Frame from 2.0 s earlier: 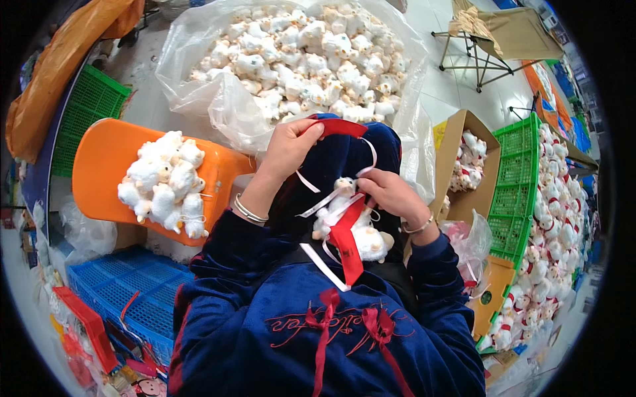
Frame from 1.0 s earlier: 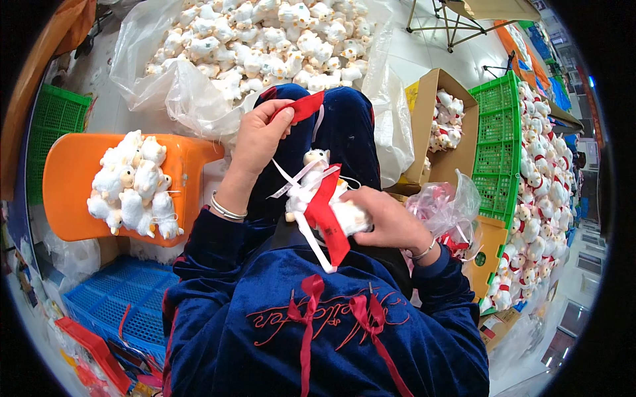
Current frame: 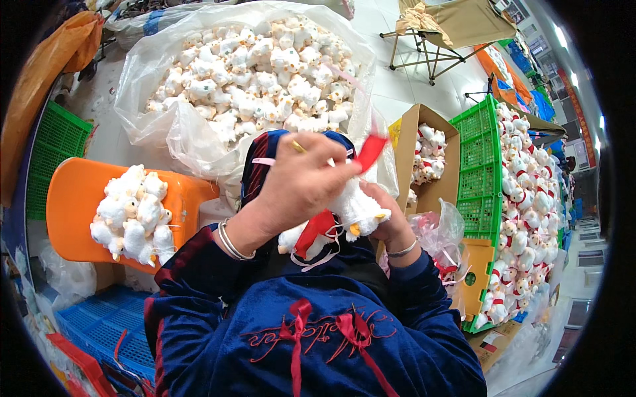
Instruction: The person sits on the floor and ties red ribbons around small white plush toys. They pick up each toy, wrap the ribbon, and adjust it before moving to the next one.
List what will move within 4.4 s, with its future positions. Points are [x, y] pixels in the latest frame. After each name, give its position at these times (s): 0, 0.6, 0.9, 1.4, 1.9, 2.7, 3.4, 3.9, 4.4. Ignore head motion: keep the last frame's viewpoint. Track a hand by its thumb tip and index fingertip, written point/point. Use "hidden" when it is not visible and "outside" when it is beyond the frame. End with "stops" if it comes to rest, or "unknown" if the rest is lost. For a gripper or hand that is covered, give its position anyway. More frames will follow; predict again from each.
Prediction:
small white plush toy: [356, 206] [319, 191] [324, 190] [326, 205] [311, 196] [321, 186] [303, 174] [307, 171] [306, 168]
red fabric strip with pink ribbon ties: [370, 152] [334, 171] [343, 182] [337, 191] [334, 147] [334, 171] [324, 165] stops
left hand: [335, 177]/[352, 167] [313, 207]/[322, 174] [310, 206]/[327, 186] [318, 186]/[335, 178] [313, 138]/[315, 130] [311, 192]/[323, 179] [305, 181]/[306, 172] [304, 177]/[298, 175] [293, 180]/[286, 182]
right hand: [359, 182]/[338, 180] [333, 181]/[320, 188] [330, 191]/[319, 181] [331, 201]/[321, 189] [327, 204]/[314, 180] [337, 177]/[327, 181] [328, 169]/[323, 157] [331, 165]/[324, 162] [337, 151]/[331, 153]

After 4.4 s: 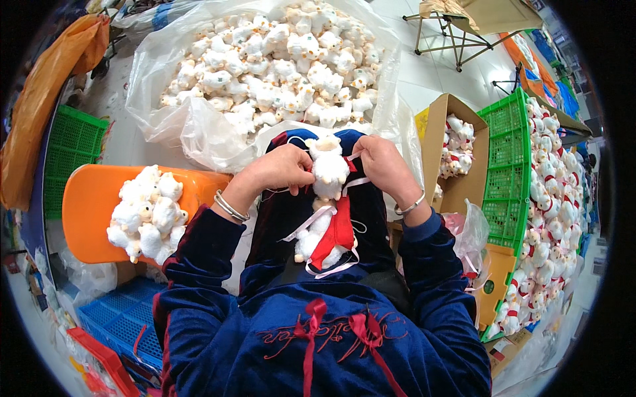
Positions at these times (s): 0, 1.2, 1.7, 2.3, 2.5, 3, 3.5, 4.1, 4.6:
red fabric strip with pink ribbon ties: [349, 164] [346, 167] [343, 160] [342, 157] [337, 149] [333, 154] [325, 149] [313, 153] [321, 157]
left hand: [314, 181]/[307, 183] [325, 173]/[304, 171] [319, 167]/[315, 162] [322, 166]/[318, 162] [327, 156]/[325, 156] [330, 149]/[331, 152] [329, 147]/[331, 155] [316, 128]/[326, 126] [300, 115]/[307, 114]
right hand: [362, 150]/[356, 152] [352, 156]/[353, 160] [341, 152]/[342, 155] [337, 148]/[334, 148] [333, 148]/[331, 144] [344, 159]/[354, 153] [336, 159]/[338, 152] [331, 165]/[329, 160] [338, 155]/[338, 156]

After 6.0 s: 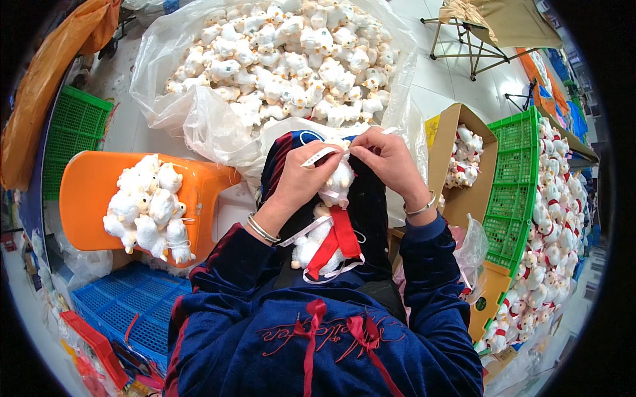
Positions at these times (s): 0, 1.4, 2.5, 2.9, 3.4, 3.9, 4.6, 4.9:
red fabric strip with pink ribbon ties: [336, 153] [335, 164] [339, 163] [333, 165] [332, 168] [338, 164] [340, 164] [344, 163]
left hand: [338, 157]/[339, 151] [335, 162]/[335, 156] [331, 173]/[333, 164] [321, 173]/[325, 164] [326, 176]/[331, 177] [336, 168]/[333, 169] [338, 166]/[339, 164] [340, 165]/[343, 161]
right hand: [355, 151]/[354, 146] [344, 166]/[345, 159] [353, 146]/[353, 157] [346, 163]/[355, 163] [333, 168]/[336, 161] [342, 164]/[346, 165] [341, 157]/[348, 164] [353, 149]/[355, 160]

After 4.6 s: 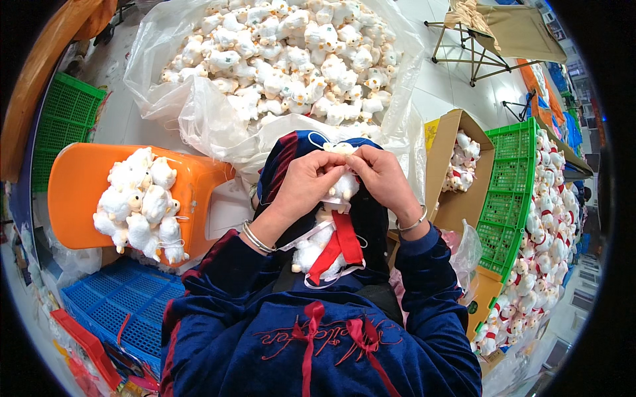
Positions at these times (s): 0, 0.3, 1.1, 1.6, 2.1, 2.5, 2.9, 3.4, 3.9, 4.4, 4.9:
right hand: [346, 159]/[352, 167] [358, 152]/[359, 163] [356, 168]/[360, 170] [367, 158]/[366, 175] [361, 160]/[360, 172] [375, 136]/[359, 168] [359, 161]/[359, 163] [360, 196]/[359, 194] [351, 161]/[355, 165] [355, 156]/[351, 159] [356, 159]/[354, 160]

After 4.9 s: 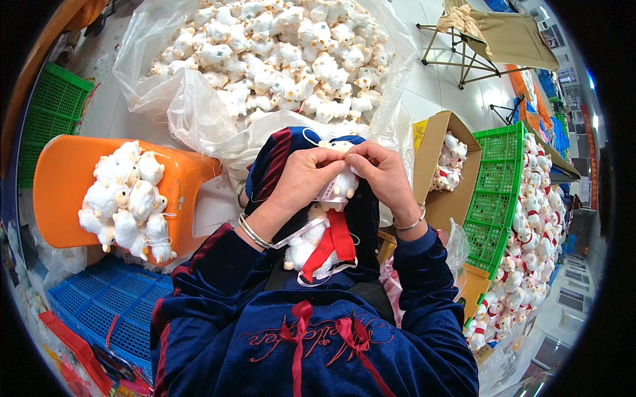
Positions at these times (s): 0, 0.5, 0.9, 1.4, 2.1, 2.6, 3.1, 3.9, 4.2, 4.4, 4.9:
left hand: [345, 163]/[347, 161] [344, 162]/[345, 158] [346, 162]/[348, 161] [342, 163]/[341, 162] [342, 167]/[340, 167] [345, 169]/[343, 168] [348, 169]/[346, 168] [350, 175]/[348, 172] [346, 170]/[345, 171] [344, 165]/[339, 173] [349, 167]/[339, 174]
right hand: [350, 157]/[348, 158] [353, 157]/[352, 156] [353, 153]/[351, 154] [350, 156]/[353, 160] [351, 178]/[353, 173] [349, 190]/[356, 191] [352, 173]/[352, 165] [353, 161]/[356, 166] [351, 164]/[352, 162] [350, 172]/[349, 169] [352, 173]/[346, 170]

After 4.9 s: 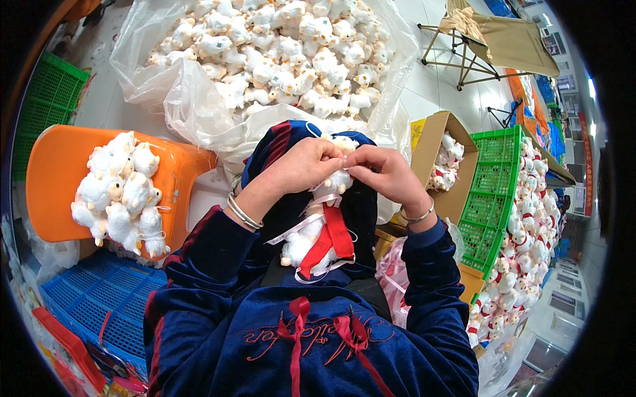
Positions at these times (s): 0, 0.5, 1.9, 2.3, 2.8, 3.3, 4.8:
left hand: [349, 163]/[338, 170] [344, 163]/[337, 169] [338, 168]/[335, 168] [336, 168]/[332, 168] [333, 169]/[329, 165] [322, 142]/[323, 161] [341, 174]/[324, 174]
right hand: [352, 169]/[345, 166] [347, 168]/[347, 164] [345, 174]/[348, 167] [350, 172]/[353, 163] [350, 172]/[354, 165] [374, 162]/[364, 158] [355, 187]/[357, 184]

